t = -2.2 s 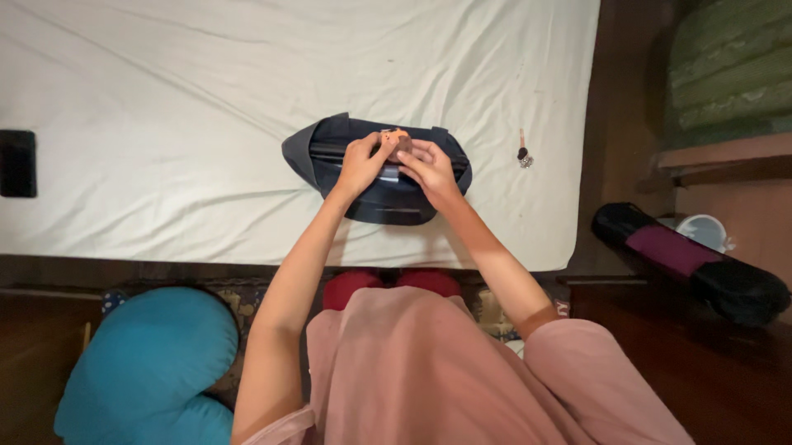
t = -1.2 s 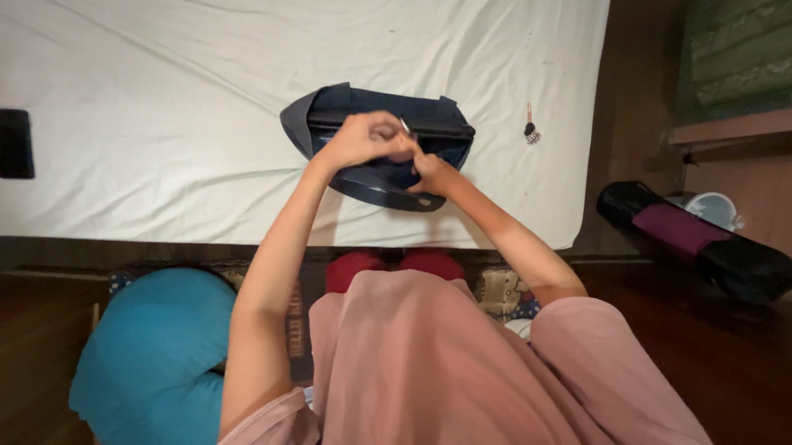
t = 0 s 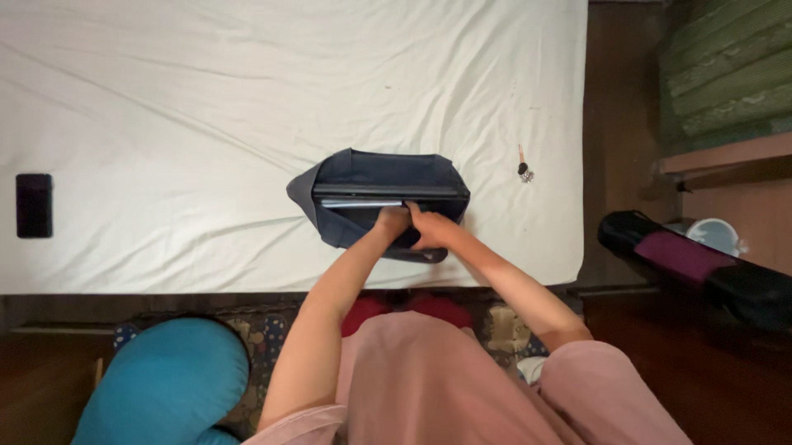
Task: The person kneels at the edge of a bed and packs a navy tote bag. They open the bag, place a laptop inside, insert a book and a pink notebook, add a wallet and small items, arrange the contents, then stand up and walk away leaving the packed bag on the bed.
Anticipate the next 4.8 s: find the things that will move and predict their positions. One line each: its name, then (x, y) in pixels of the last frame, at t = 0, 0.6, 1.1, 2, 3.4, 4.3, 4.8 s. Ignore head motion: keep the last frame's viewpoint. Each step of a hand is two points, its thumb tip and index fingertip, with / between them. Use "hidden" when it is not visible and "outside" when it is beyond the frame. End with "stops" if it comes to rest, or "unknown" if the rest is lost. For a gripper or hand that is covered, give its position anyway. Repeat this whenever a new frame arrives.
navy tote bag: (381, 203) (376, 200) (375, 199) (374, 197) (380, 185) stops
keys with beaded keychain: (523, 168) (523, 168) (523, 168) (523, 168) hidden (507, 186) (513, 178)
left hand: (413, 210)/(411, 203) (412, 206)/(412, 196) (404, 216)/(402, 208) (395, 197)/(394, 169) (393, 193)/(393, 168) (396, 190)/(394, 165) (398, 186)/(396, 161)
right hand: (414, 250)/(409, 199) (408, 250)/(405, 197) (408, 250)/(404, 196) (401, 243)/(398, 203) (495, 171)/(506, 142) (501, 186)/(505, 179) (519, 169)/(516, 166)

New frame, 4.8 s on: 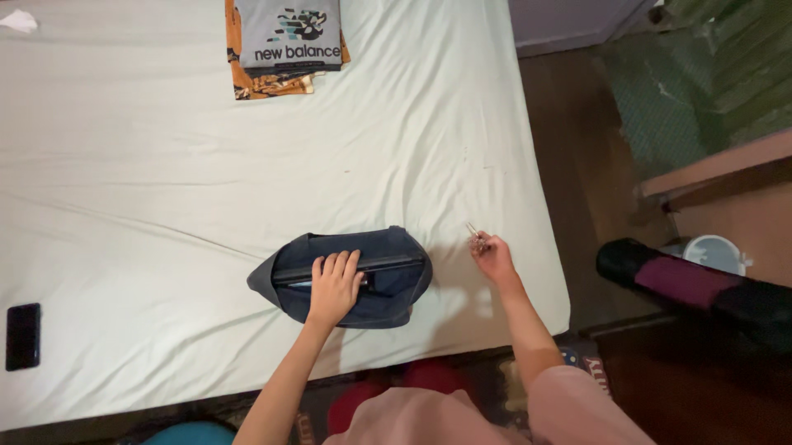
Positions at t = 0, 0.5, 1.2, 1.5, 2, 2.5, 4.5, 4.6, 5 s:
navy tote bag: (345, 277) (343, 280) (339, 284) (344, 285) (352, 283) (352, 283) (359, 274) stops
keys with beaded keychain: (479, 241) (451, 233) (374, 252) (374, 264) (371, 252) (362, 260) hidden hidden hidden
left hand: (361, 273)/(356, 251) (359, 274)/(354, 252) (364, 273)/(356, 251) (364, 275)/(358, 252) (361, 256)/(369, 258) (360, 254)/(366, 254) (296, 267)/(307, 247) (296, 264)/(306, 245) (350, 279)/(345, 277)
right hand: (482, 232)/(478, 230) (455, 214)/(454, 218) (399, 231)/(364, 235) (388, 250)/(363, 249) (370, 260)/(374, 223) (382, 256)/(395, 231) (380, 306)/(349, 271) (379, 308)/(349, 270) (377, 307)/(356, 275)

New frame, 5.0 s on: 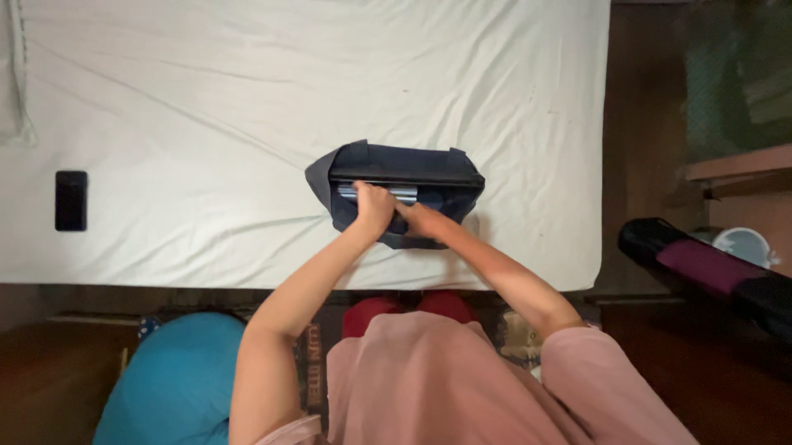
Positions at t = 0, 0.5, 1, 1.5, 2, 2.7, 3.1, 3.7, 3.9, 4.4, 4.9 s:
navy tote bag: (397, 194) (398, 196) (402, 200) (410, 198) (413, 192) (409, 186) (407, 180) (407, 170) stops
left hand: (386, 202)/(381, 200) (410, 196)/(412, 159) (377, 185)/(389, 159) (365, 206)/(359, 146) (366, 197)/(351, 133) (367, 183)/(344, 126) (355, 150)/(345, 132) (367, 161)/(361, 148) (375, 159)/(364, 138) (391, 160)/(386, 136) (476, 178)/(484, 149)
right hand: (407, 235)/(391, 201) (407, 237)/(396, 211) (452, 227)/(467, 216) (484, 210)/(481, 208) (487, 195)/(485, 194) (476, 180)/(473, 179) (468, 168)/(461, 165) (463, 163)/(458, 152) (462, 170)/(458, 146) (483, 183)/(482, 158) (544, 221)/(556, 198)

